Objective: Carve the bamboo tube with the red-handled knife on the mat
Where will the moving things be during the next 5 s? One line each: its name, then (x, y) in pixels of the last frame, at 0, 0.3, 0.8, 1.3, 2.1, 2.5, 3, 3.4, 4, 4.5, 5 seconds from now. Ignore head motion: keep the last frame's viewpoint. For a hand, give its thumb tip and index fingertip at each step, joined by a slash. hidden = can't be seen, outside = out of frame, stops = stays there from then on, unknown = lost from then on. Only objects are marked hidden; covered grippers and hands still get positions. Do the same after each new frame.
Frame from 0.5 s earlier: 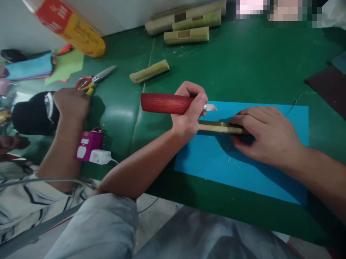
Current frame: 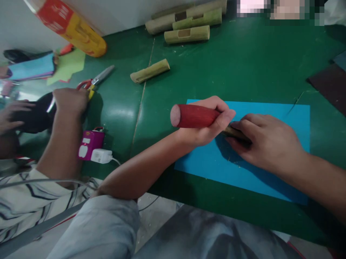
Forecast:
red-handled carving knife: (201, 117) (203, 118) (199, 119) (196, 109) (200, 111) (198, 104) (201, 102) (201, 105) (203, 104) (196, 103) (200, 107)
left hand: (235, 110)/(227, 121) (228, 116)/(225, 124) (227, 118)/(222, 127) (226, 114)/(215, 125) (227, 114)/(216, 125) (230, 106)/(220, 121) (231, 107)/(220, 120) (229, 111)/(219, 122) (234, 106)/(220, 120) (226, 113)/(215, 124) (232, 109)/(221, 121)
right hand: (231, 134)/(235, 137) (230, 133)/(236, 138) (228, 133)/(233, 135) (226, 132)/(231, 135) (226, 131)/(231, 134) (226, 131)/(230, 132) (226, 131)/(230, 132) (227, 131)/(231, 132) stops

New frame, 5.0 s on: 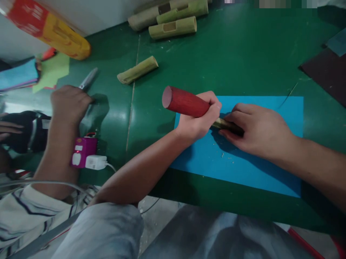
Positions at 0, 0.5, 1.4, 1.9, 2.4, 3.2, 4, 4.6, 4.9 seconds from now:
red-handled carving knife: (190, 104) (181, 99) (193, 101) (185, 102) (191, 104) (188, 100) (183, 100) (195, 110) (192, 108)
left hand: (223, 104)/(214, 117) (218, 105)/(208, 120) (223, 102)/(213, 116) (217, 113)/(207, 124) (221, 105)/(213, 117) (220, 101)/(211, 115) (220, 104)/(208, 120) (226, 101)/(217, 116) (223, 100)/(214, 116)

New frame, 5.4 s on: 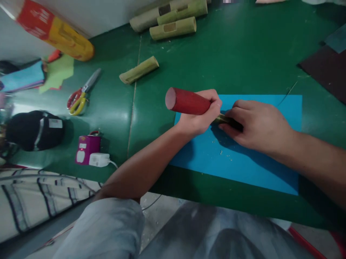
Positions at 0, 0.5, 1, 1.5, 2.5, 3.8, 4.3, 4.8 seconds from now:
red-handled carving knife: (192, 104) (179, 97) (189, 101) (190, 99) (191, 99) (190, 98) (181, 94) (188, 98)
left hand: (222, 101)/(211, 115) (219, 95)/(206, 113) (221, 100)/(210, 115) (220, 97)/(211, 112) (220, 99)/(211, 114) (220, 99)/(210, 114) (217, 104)/(206, 119) (220, 98)/(211, 114)

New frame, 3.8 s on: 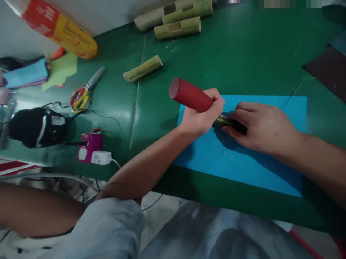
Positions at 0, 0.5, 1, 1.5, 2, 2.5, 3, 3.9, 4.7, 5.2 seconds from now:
red-handled carving knife: (195, 97) (187, 93) (193, 97) (195, 97) (194, 99) (186, 93) (195, 101) (195, 97) (186, 98) (192, 99)
left hand: (225, 99)/(215, 114) (222, 104)/(210, 119) (225, 98)/(215, 114) (224, 106)/(213, 118) (225, 101)/(215, 114) (224, 102)/(212, 117) (226, 102)/(215, 115) (226, 98)/(216, 112) (222, 105)/(213, 119) (226, 98)/(216, 114)

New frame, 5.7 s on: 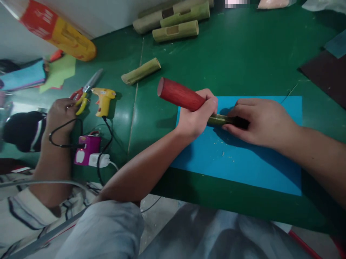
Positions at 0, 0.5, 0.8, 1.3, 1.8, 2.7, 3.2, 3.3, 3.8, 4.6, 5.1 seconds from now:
red-handled carving knife: (186, 97) (190, 99) (190, 99) (198, 117) (191, 111) (191, 110) (191, 102) (191, 103) (194, 106) (191, 104) (192, 113)
left hand: (218, 101)/(210, 116) (220, 99)/(213, 113) (222, 98)/(213, 113) (224, 106)/(216, 119) (222, 111)/(211, 123) (220, 110)/(211, 122) (224, 99)/(212, 114) (222, 101)/(212, 114) (222, 107)/(213, 118) (221, 100)/(213, 116) (221, 113)/(210, 125)

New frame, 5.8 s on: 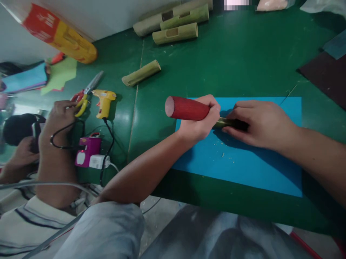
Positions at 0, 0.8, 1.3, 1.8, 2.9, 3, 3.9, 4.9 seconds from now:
red-handled carving knife: (192, 110) (191, 108) (191, 105) (166, 102) (192, 113) (192, 112) (192, 114) (176, 120)
thin bamboo tube: (229, 123) (228, 123) (228, 125) (219, 122) (224, 124) (224, 124) (225, 122) (219, 125)
left hand: (221, 107)/(213, 120) (221, 105)/(212, 118) (220, 114)/(210, 125) (203, 86)/(203, 108) (222, 104)/(213, 119) (222, 105)/(213, 120) (222, 109)/(209, 124) (196, 103)/(203, 96)
right hand: (224, 127)/(229, 128) (223, 128)/(229, 127) (223, 129)/(229, 129) (226, 124)/(227, 120) (223, 126)/(224, 125) (223, 126)/(224, 126) (222, 124)/(224, 127) (222, 127)/(221, 122)

